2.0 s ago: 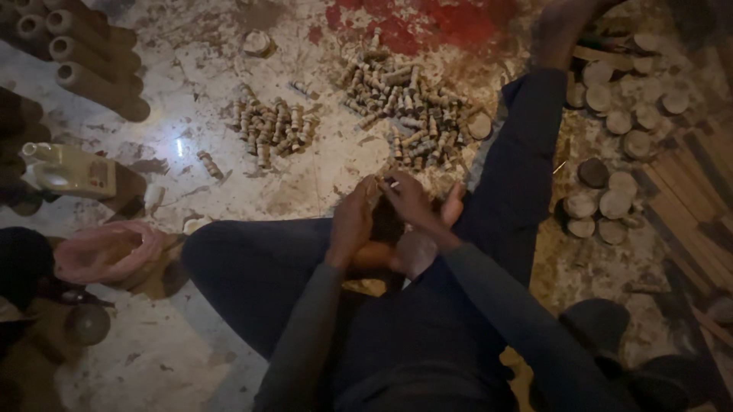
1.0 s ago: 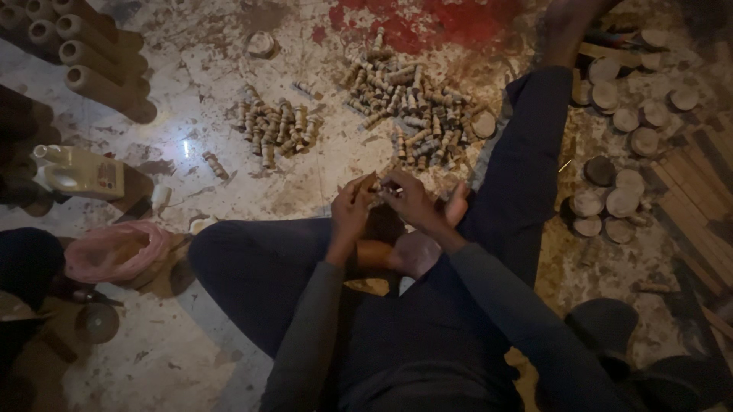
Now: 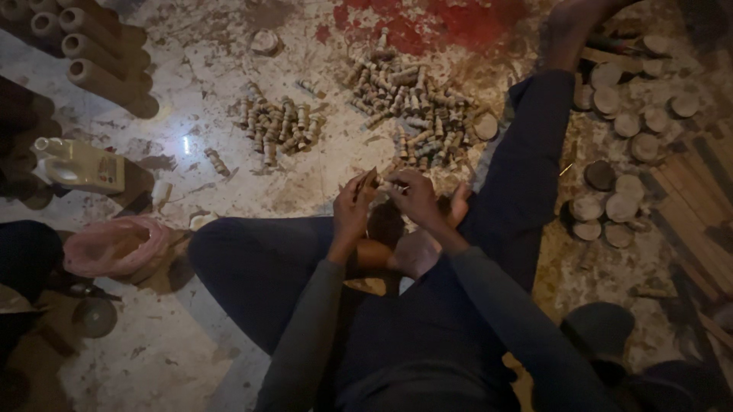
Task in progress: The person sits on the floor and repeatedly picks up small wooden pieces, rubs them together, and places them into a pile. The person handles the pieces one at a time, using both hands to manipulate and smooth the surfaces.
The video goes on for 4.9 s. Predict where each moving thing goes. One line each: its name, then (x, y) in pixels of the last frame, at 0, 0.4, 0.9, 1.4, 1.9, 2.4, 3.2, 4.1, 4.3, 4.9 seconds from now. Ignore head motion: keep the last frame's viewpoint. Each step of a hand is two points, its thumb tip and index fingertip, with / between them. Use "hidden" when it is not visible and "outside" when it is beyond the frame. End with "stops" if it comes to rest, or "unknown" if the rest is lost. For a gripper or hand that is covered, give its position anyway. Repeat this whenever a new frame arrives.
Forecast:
small piece of brown sandpaper: (366, 181) (363, 179) (374, 183) (382, 178) stops
left hand: (367, 186)/(367, 173) (364, 185)/(365, 171) (366, 191)/(375, 173) (368, 199)/(376, 174) (367, 197)/(379, 176) (370, 201)/(376, 173) (372, 196)/(375, 180) stops

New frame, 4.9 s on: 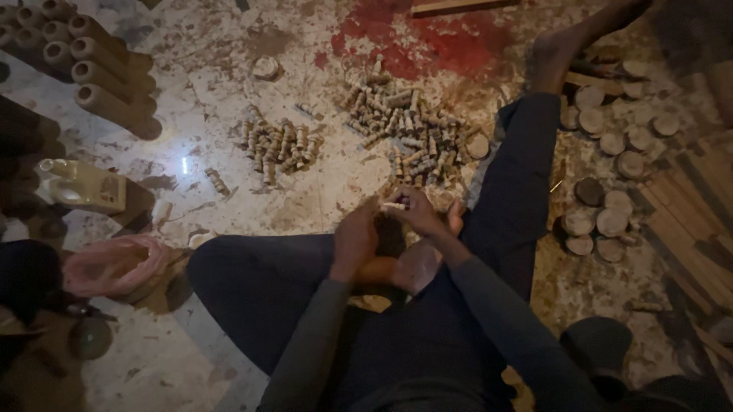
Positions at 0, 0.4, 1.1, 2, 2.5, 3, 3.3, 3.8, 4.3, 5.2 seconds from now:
small turned wooden spindle: (393, 206) (392, 199) (392, 203) (390, 202) (393, 198) (386, 208) (387, 210) (382, 213) (383, 213) (430, 259)
small piece of brown sandpaper: (380, 197) (371, 203) (376, 201) (372, 204) (377, 203) (376, 202) (384, 197) (369, 199) (369, 198) (415, 251)
left hand: (368, 216)/(375, 198) (361, 214)/(364, 196) (366, 208)/(370, 192) (364, 217)/(366, 195) (378, 207)/(377, 190) (374, 204)/(371, 191) (374, 201)/(373, 190) (368, 198)/(371, 187) (369, 197)/(373, 191) (408, 248)/(411, 232)
right hand: (380, 205)/(386, 201) (384, 201)/(387, 193) (380, 202)/(383, 191) (385, 205)/(393, 194) (387, 201)/(391, 193) (381, 206)/(379, 209) (381, 208)/(378, 211) (378, 216)/(375, 204) (378, 214)/(378, 207) (432, 263)/(427, 249)

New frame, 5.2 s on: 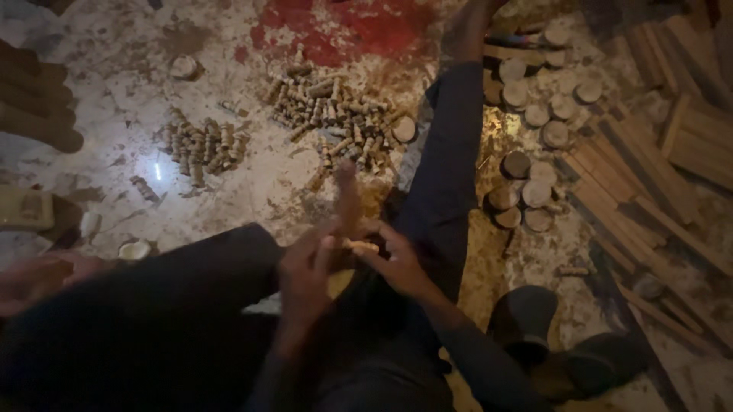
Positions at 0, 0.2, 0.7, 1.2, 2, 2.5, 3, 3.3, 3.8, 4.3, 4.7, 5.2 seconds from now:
small turned wooden spindle: (360, 246) (377, 249) (343, 279) (332, 293) (371, 257) (339, 231) (310, 153) (312, 160) (314, 165) (302, 160) (318, 154) (321, 156)
small piece of brown sandpaper: (336, 240) (334, 248) (328, 270) (318, 276) (369, 239) (337, 199) (313, 168) (300, 153) (288, 152) (286, 149) (296, 143) (297, 145)
left hand: (327, 238)/(332, 222) (355, 254)/(365, 241) (318, 277)/(323, 257) (304, 282)/(307, 261) (356, 243)/(362, 226) (315, 223)/(322, 209) (293, 145)/(299, 130) (294, 150)/(313, 152) (307, 161)/(299, 155) (283, 157)/(290, 152) (288, 167)/(293, 138) (287, 168)/(291, 141)
right hand: (361, 249)/(357, 236) (374, 249)/(371, 243) (341, 279)/(338, 277) (326, 288)/(324, 285) (372, 258)/(366, 240) (338, 236)/(329, 222) (306, 160)/(299, 141) (317, 177)/(316, 164) (311, 167)/(315, 163) (303, 159)/(306, 161) (315, 158)/(321, 160) (318, 159)/(324, 161)

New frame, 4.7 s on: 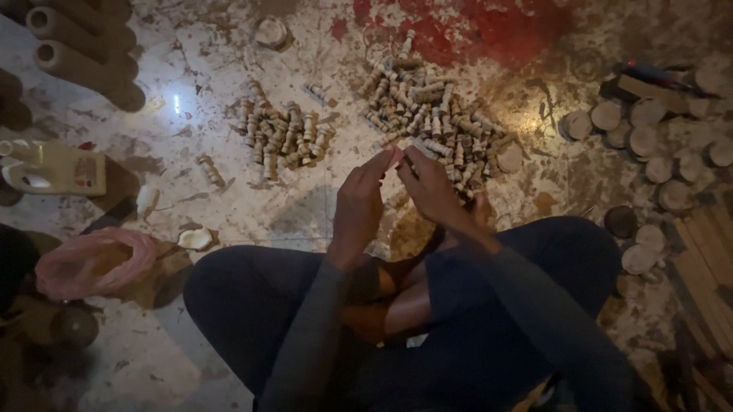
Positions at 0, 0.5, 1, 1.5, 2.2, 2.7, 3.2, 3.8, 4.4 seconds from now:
small turned wooden spindle: (402, 161) (402, 162) (392, 168) (393, 167) (388, 167) (387, 161) (400, 158) stops
small piece of brown sandpaper: (392, 153) (391, 155) (385, 159) (365, 161) (383, 157) (377, 162) (386, 158) stops
left hand: (375, 177)/(392, 148) (373, 177)/(386, 150) (373, 173)/(388, 151) (355, 177)/(358, 158) (371, 173)/(373, 155) (370, 176)/(374, 152) (375, 182)/(387, 152) (378, 179)/(384, 152) (375, 179)/(381, 150)
right hand: (399, 166)/(401, 167) (399, 166)/(403, 167) (393, 172)/(391, 157) (390, 172)/(387, 160) (387, 171)/(396, 171) (393, 174)/(393, 161) stops

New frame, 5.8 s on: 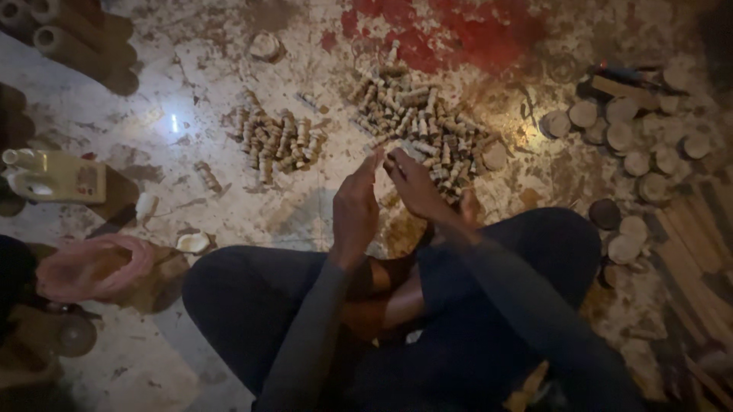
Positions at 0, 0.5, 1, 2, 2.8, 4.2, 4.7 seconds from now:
small turned wooden spindle: (388, 161) (400, 152) (390, 162) (383, 169) (381, 166) (386, 159) (387, 167)
small piece of brown sandpaper: (377, 154) (366, 159) (363, 168) (371, 157) (350, 158) (359, 154) (376, 174)
left hand: (367, 180)/(374, 152) (360, 172)/(362, 150) (356, 169)/(362, 151) (360, 177)/(364, 153) (343, 166)/(344, 150) (349, 175)/(354, 146) (378, 182)/(384, 162)
right hand: (386, 169)/(390, 162) (397, 152)/(393, 142) (384, 165)/(378, 153) (385, 177)/(383, 169) (381, 168)/(375, 166) (390, 158)/(386, 163) (389, 164)/(396, 163)

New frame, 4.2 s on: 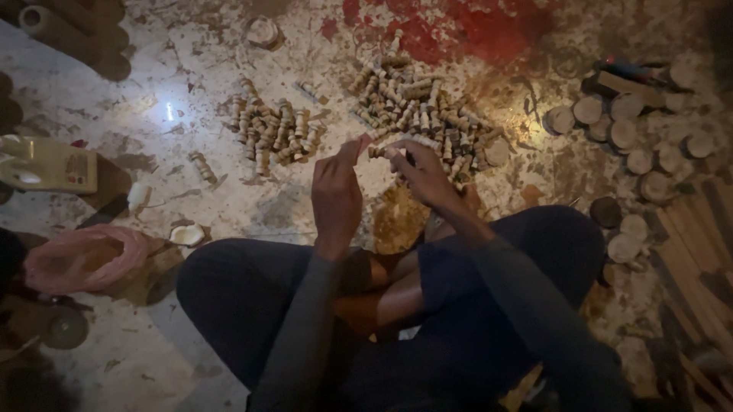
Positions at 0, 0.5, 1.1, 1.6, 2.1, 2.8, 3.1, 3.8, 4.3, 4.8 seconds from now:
small turned wooden spindle: (386, 152) (387, 160) (396, 159) (403, 158) (381, 154) (382, 164) (385, 171) (383, 168) stops
small piece of brown sandpaper: (359, 147) (375, 168) (382, 160) (390, 163) (355, 162) (358, 164) (347, 165) (349, 160) (356, 158) (361, 158)
left hand: (348, 168)/(354, 139) (378, 176)/(384, 156) (380, 177)/(389, 157) (383, 183)/(393, 160) (351, 161)/(353, 145) (354, 164)/(356, 151) (345, 163)/(339, 150) (350, 161)/(349, 146) (356, 163)/(352, 149) (358, 165)/(362, 146)
right hand: (390, 152)/(386, 157) (389, 157)/(396, 156) (402, 145)/(398, 157) (411, 137)/(407, 145) (386, 158)/(390, 153) (384, 168)/(390, 166) (376, 175)/(386, 171) (376, 175)/(385, 167) (375, 168)/(382, 159) (374, 172)/(380, 163)

